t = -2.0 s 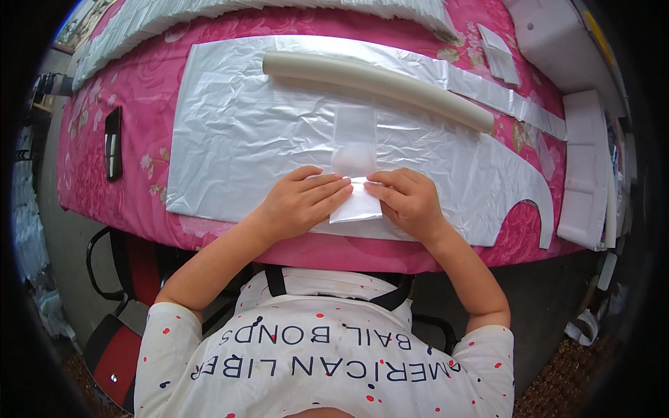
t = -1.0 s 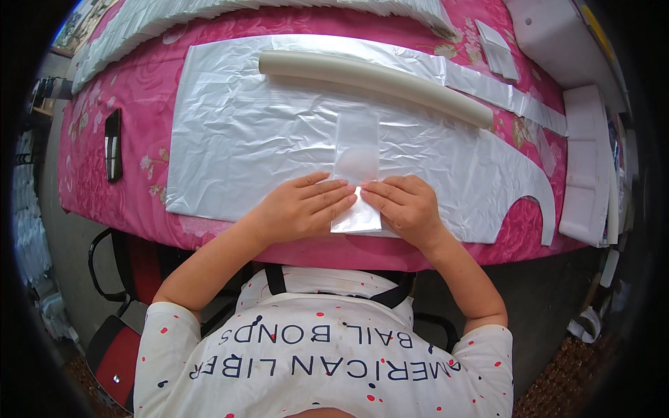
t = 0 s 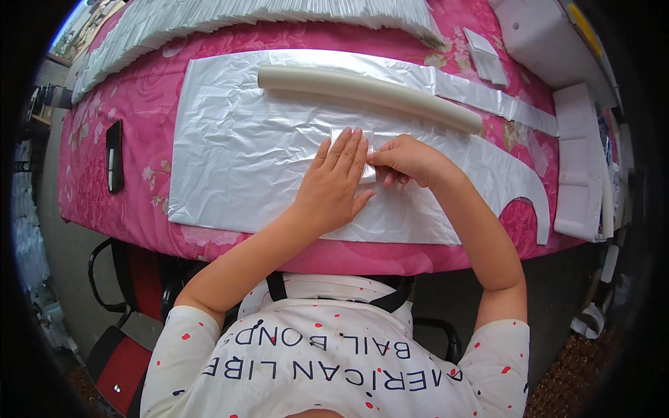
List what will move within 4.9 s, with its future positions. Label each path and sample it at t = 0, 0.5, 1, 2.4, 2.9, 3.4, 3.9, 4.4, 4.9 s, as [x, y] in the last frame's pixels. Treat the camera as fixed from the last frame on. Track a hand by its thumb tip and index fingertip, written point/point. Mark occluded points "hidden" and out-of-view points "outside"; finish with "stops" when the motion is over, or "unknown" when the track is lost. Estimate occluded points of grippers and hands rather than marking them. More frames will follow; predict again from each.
beige rolling tube: [374, 90] [374, 90] [374, 90] [374, 90] [374, 90] [363, 127] [412, 172] [422, 177] [424, 181]
white plastic apron: [355, 156] [354, 153] [356, 155] [358, 161] [490, 68] [500, 69] stops
white plastic apron: [298, 146] [298, 146] [298, 146] [298, 146] [298, 146] [298, 146] [298, 146] [398, 151] [339, 146]
left hand: [367, 188]/[363, 139] [374, 201]/[360, 137] [377, 203]/[356, 131] [270, 251]/[265, 223] [277, 249]/[274, 219] [357, 214]/[366, 164] [404, 213]/[416, 175] [413, 216]/[425, 170] [277, 154]/[281, 153]
right hand: [366, 156]/[377, 171] [367, 160]/[373, 172] [381, 172]/[390, 163] [364, 163]/[367, 155] [502, 71]/[512, 69] [403, 184]/[414, 154] [525, 193]/[532, 181] [528, 202]/[531, 199] [411, 260]/[421, 242]

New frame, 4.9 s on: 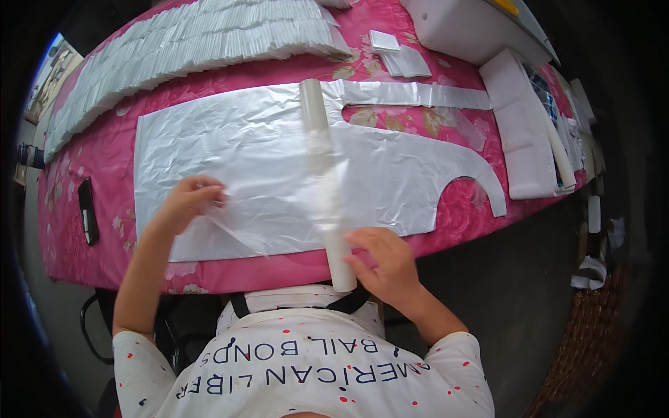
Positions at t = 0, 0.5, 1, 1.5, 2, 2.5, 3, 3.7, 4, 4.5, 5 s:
beige rolling tube: [326, 182] [326, 182] [335, 186] [333, 185] [333, 185] [333, 185] [333, 185] [333, 185] [333, 185] [326, 185] [210, 200]
white plastic apron: [277, 172] [269, 174] [267, 168] [268, 165] [272, 168] [259, 166] [238, 170] [251, 174] [244, 170] [235, 173] [202, 183]
left hand: [217, 189]/[221, 188] [251, 188]/[260, 160] [322, 198]/[320, 162] [317, 198]/[317, 164] [320, 199]/[317, 164] [319, 197]/[317, 163] [289, 238]/[295, 205] [224, 195]/[212, 164] [278, 127]/[283, 105] [282, 92]/[297, 102] [146, 190]/[165, 182]
right hand: [346, 259]/[351, 239] [335, 278]/[355, 280] [341, 276]/[360, 274] [340, 91]/[330, 105] [497, 87]/[489, 76] [273, 107]/[268, 96] [191, 193]/[192, 145] [475, 88]/[461, 72] [496, 114]/[493, 110] [345, 237]/[333, 196] [208, 266]/[188, 239]

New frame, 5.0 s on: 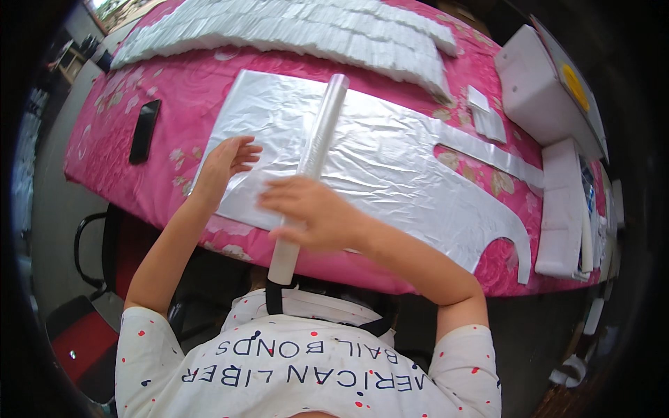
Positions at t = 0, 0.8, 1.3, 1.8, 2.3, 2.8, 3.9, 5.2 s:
beige rolling tube: [307, 173] [227, 156] [281, 151] [288, 143] [302, 155] [292, 169] [304, 227] [358, 213]
white plastic apron: [287, 157] [230, 146] [286, 142] [295, 133] [307, 146] [296, 164] [317, 212] [369, 182]
left hand: [233, 137]/[251, 139] [230, 246]/[203, 209] [276, 241]/[270, 214] [289, 237]/[283, 212] [272, 264]/[301, 240] [227, 259]/[300, 274] [267, 282]/[265, 281] [335, 233]/[358, 210]
right hand: [274, 234]/[263, 201] [218, 138]/[255, 110] [266, 111]/[278, 104] [282, 205]/[298, 201] [288, 229]/[287, 211] [272, 258]/[266, 233] [378, 148]/[373, 154] [411, 121]/[409, 122]

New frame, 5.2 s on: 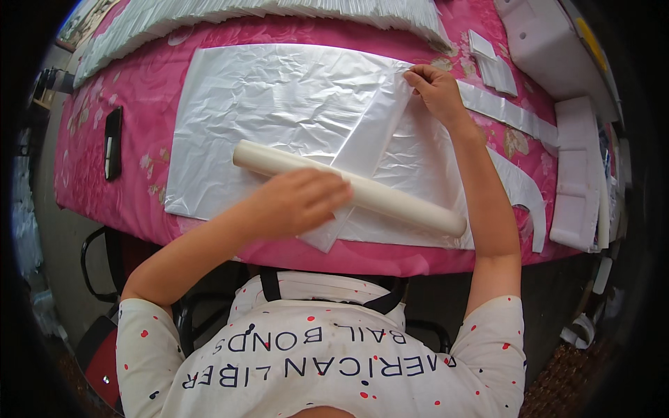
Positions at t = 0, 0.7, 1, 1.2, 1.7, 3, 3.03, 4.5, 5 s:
beige rolling tube: [352, 189] [351, 187] [382, 168] [471, 147] [366, 169] [377, 94] stops
white plastic apron: [363, 149] [359, 148] [358, 143] [359, 153] [354, 144] [355, 201] [354, 200] [358, 145] [359, 140]
left hand: [327, 218]/[350, 192] [343, 276]/[358, 223] [345, 277]/[359, 224] [337, 278]/[358, 226] [344, 262]/[369, 237] [325, 271]/[344, 257] [326, 264]/[347, 248] [344, 191]/[357, 156] [344, 176]/[354, 159]
right hand: [406, 74]/[403, 75] [378, 138]/[383, 108] [397, 192]/[397, 157] [471, 165]/[483, 137] [384, 185]/[378, 156] [368, 208]/[349, 194] [368, 207]/[350, 193] [376, 172]/[361, 150] [387, 159]/[364, 144]

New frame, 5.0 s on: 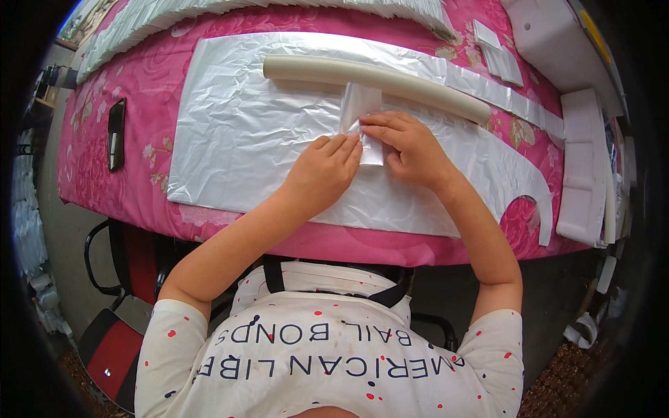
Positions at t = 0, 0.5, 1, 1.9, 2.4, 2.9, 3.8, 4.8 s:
white plastic apron: [363, 127] [356, 190] [362, 190] [364, 158] [364, 158] [367, 159] hidden [511, 65]
left hand: [348, 163]/[358, 146] [335, 226]/[349, 202] [338, 214]/[355, 200] [375, 187]/[370, 136] [376, 200]/[358, 135] [383, 199]/[362, 133] [252, 254]/[257, 248] [280, 231]/[283, 204]
right hand: [392, 147]/[368, 131] [374, 205]/[361, 195] [382, 204]/[372, 193] [376, 164]/[381, 177] [380, 165]/[384, 178] [384, 177]/[393, 177] [235, 267]/[219, 235] [513, 62]/[523, 56]

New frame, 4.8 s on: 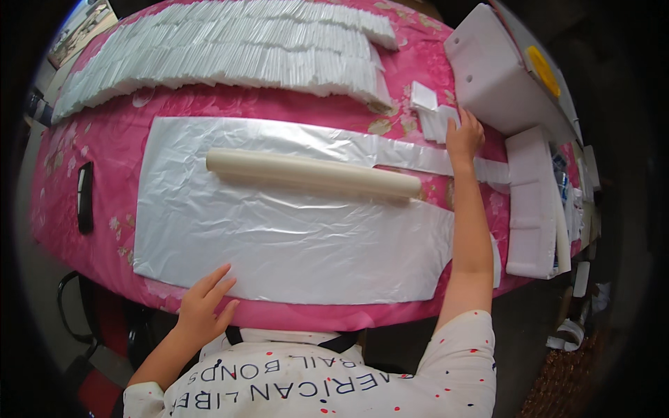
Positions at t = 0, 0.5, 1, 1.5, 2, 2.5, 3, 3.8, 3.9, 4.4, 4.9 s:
beige rolling tube: [314, 173] [300, 225] [337, 249] [346, 254] [356, 261] [350, 250] [352, 257] stops
white plastic apron: [293, 219] [293, 219] [293, 219] [304, 219] [286, 216] [273, 209] [282, 214] [282, 211] [280, 212] [265, 198] [254, 213]
left hand: [233, 305]/[232, 283] [307, 284]/[308, 236] [345, 296]/[339, 233] unknown
right hand: [450, 117]/[460, 108] [338, 283]/[338, 248] [457, 244]/[462, 227] [487, 251]/[490, 247] [333, 326]/[332, 305] [333, 327]/[351, 321] [343, 314]/[357, 318] [492, 156]/[490, 143] [511, 152]/[508, 136] [180, 201]/[183, 175] [349, 252]/[351, 228]

